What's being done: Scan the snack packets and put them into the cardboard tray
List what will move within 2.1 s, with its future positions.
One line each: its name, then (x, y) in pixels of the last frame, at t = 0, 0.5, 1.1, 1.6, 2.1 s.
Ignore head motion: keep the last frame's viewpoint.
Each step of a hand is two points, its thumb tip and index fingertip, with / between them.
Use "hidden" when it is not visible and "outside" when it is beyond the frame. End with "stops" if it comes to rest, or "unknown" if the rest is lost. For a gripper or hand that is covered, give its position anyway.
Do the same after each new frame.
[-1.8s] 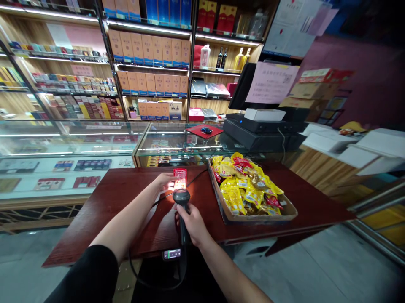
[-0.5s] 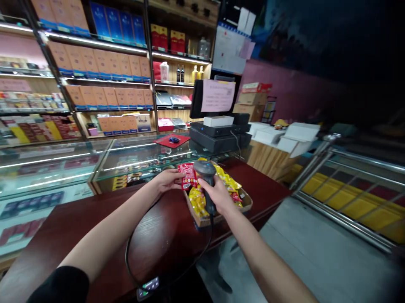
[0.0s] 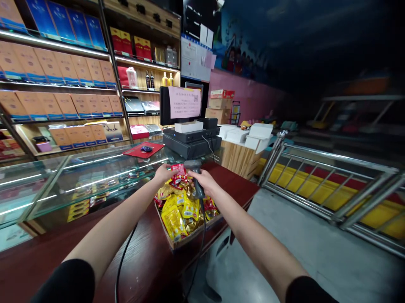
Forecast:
black handheld barcode scanner: (196, 173) (198, 176) (198, 177) (125, 194) (130, 190)
red snack packet: (178, 173) (179, 176) (177, 179) (174, 182) (174, 182)
left hand: (180, 171)/(171, 167) (177, 184)/(180, 177) (178, 192)/(181, 182) (100, 225)/(98, 214) outside
right hand: (186, 172)/(190, 172) (190, 175)/(192, 176) (190, 174)/(192, 176) (122, 201)/(128, 199) (122, 209)/(129, 192)

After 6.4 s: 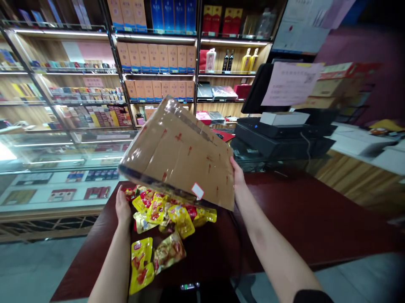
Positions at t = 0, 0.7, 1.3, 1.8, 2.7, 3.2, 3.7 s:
black handheld barcode scanner: hidden (225, 188) (225, 188) (225, 188) (238, 179) (288, 250) (262, 242)
shallow cardboard tray: (180, 156) (326, 157) (299, 210) stops
heap of yellow, red and gold snack packets: (165, 221) (178, 214) (178, 216) (175, 206) (180, 210) (173, 220) (173, 220)
yellow snack packet: hidden hidden hidden hidden (229, 258) (230, 253) (195, 216)
left hand: (122, 193)/(122, 188) (163, 301)/(169, 263) (169, 266)/(169, 241) (179, 253)/(181, 229) (226, 260)/(234, 245) (222, 258)/(227, 249) (200, 213)/(198, 219)
right hand: (231, 158)/(216, 161) (287, 197)/(281, 183) (257, 286)/(253, 252) (201, 225)/(199, 208) (231, 177)/(233, 178) (275, 250)/(267, 246) (254, 249)/(245, 242)

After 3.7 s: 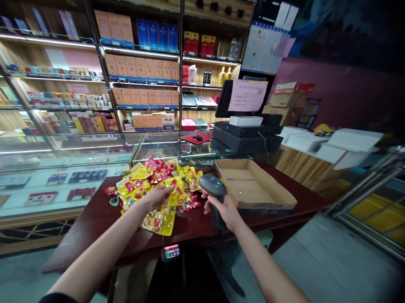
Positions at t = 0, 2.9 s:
black handheld barcode scanner: (215, 194) (188, 207)
right hand: (208, 197)/(205, 198) (186, 197)/(185, 177)

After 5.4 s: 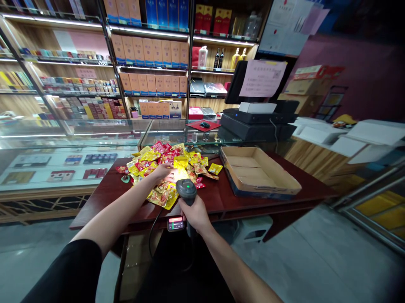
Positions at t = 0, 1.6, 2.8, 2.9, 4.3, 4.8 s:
black handheld barcode scanner: (187, 198) (270, 161) (230, 159) (231, 158) (194, 184) (194, 185)
yellow snack packet: (181, 167) (227, 169) stops
yellow snack packet: hidden hidden hidden hidden (181, 192) (177, 179)
left hand: (181, 170)/(174, 168) (249, 158)/(243, 157) (220, 159)/(216, 156) (216, 157)/(214, 155) (182, 188)/(178, 186) (182, 186)/(177, 185)
right hand: (179, 199)/(182, 199) (265, 158)/(263, 158) (226, 158)/(220, 156) (226, 158)/(221, 154) (188, 187)/(186, 183) (187, 189)/(185, 185)

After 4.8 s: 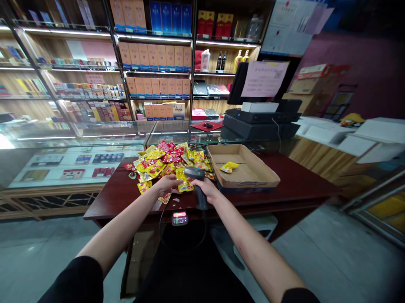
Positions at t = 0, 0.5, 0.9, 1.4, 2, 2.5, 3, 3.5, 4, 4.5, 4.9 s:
black handheld barcode scanner: (197, 180) (192, 191) (189, 194) (190, 193) (189, 185) (190, 172) (189, 165) (190, 165) (189, 165) (188, 167) (188, 171)
yellow snack packet: (182, 175) (181, 165) (184, 165) (185, 165) (184, 159) (187, 152) (185, 150) (185, 150) (185, 152) (186, 154) (186, 157)
left hand: (186, 181)/(181, 180) (184, 170)/(179, 167) (186, 170)/(180, 168) (187, 171)/(181, 168) (187, 165)/(180, 163) (187, 152)/(182, 153) (185, 151)/(180, 152) (185, 150)/(181, 153) (185, 151)/(181, 153) (186, 153)/(182, 155) (185, 157)/(181, 158)
right hand: (191, 183)/(189, 180) (182, 189)/(185, 191) (179, 193)/(182, 195) (180, 197)/(183, 198) (179, 187)/(182, 187) (185, 171)/(186, 174) (185, 164)/(186, 169) (184, 163)/(186, 169) (184, 163)/(185, 169) (183, 166)/(183, 171) (184, 169)/(184, 176)

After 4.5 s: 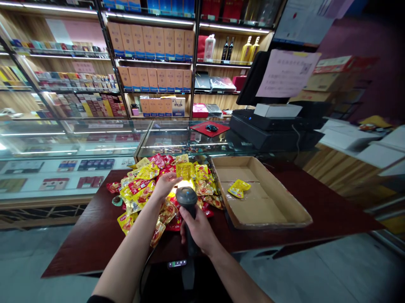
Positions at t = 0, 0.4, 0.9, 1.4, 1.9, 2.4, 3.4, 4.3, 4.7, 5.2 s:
black handheld barcode scanner: (187, 205) (188, 209) (213, 187) (273, 176) (280, 177) (200, 186) (184, 200) (201, 175) (193, 165) (199, 168)
yellow snack packet: (185, 174) (186, 177) (191, 178) (240, 172) (246, 191) stops
gold snack packet: hidden hidden hidden hidden hidden hidden (169, 209) (179, 178) (181, 181) (183, 170)
left hand: (185, 178)/(180, 178) (184, 183)/(179, 181) (192, 180)/(188, 180) (246, 172)/(240, 172) (243, 172)/(237, 168) (180, 192)/(181, 186) (169, 215)/(171, 209) (179, 184)/(178, 184) (180, 184)/(181, 180) (184, 175)/(181, 173)
right hand: (180, 207)/(181, 208) (182, 211)/(182, 214) (206, 188)/(205, 183) (266, 168)/(263, 168) (274, 169)/(271, 169) (194, 189)/(192, 184) (179, 207)/(179, 199) (191, 175)/(195, 174) (187, 174)/(189, 168) (189, 170)/(193, 168)

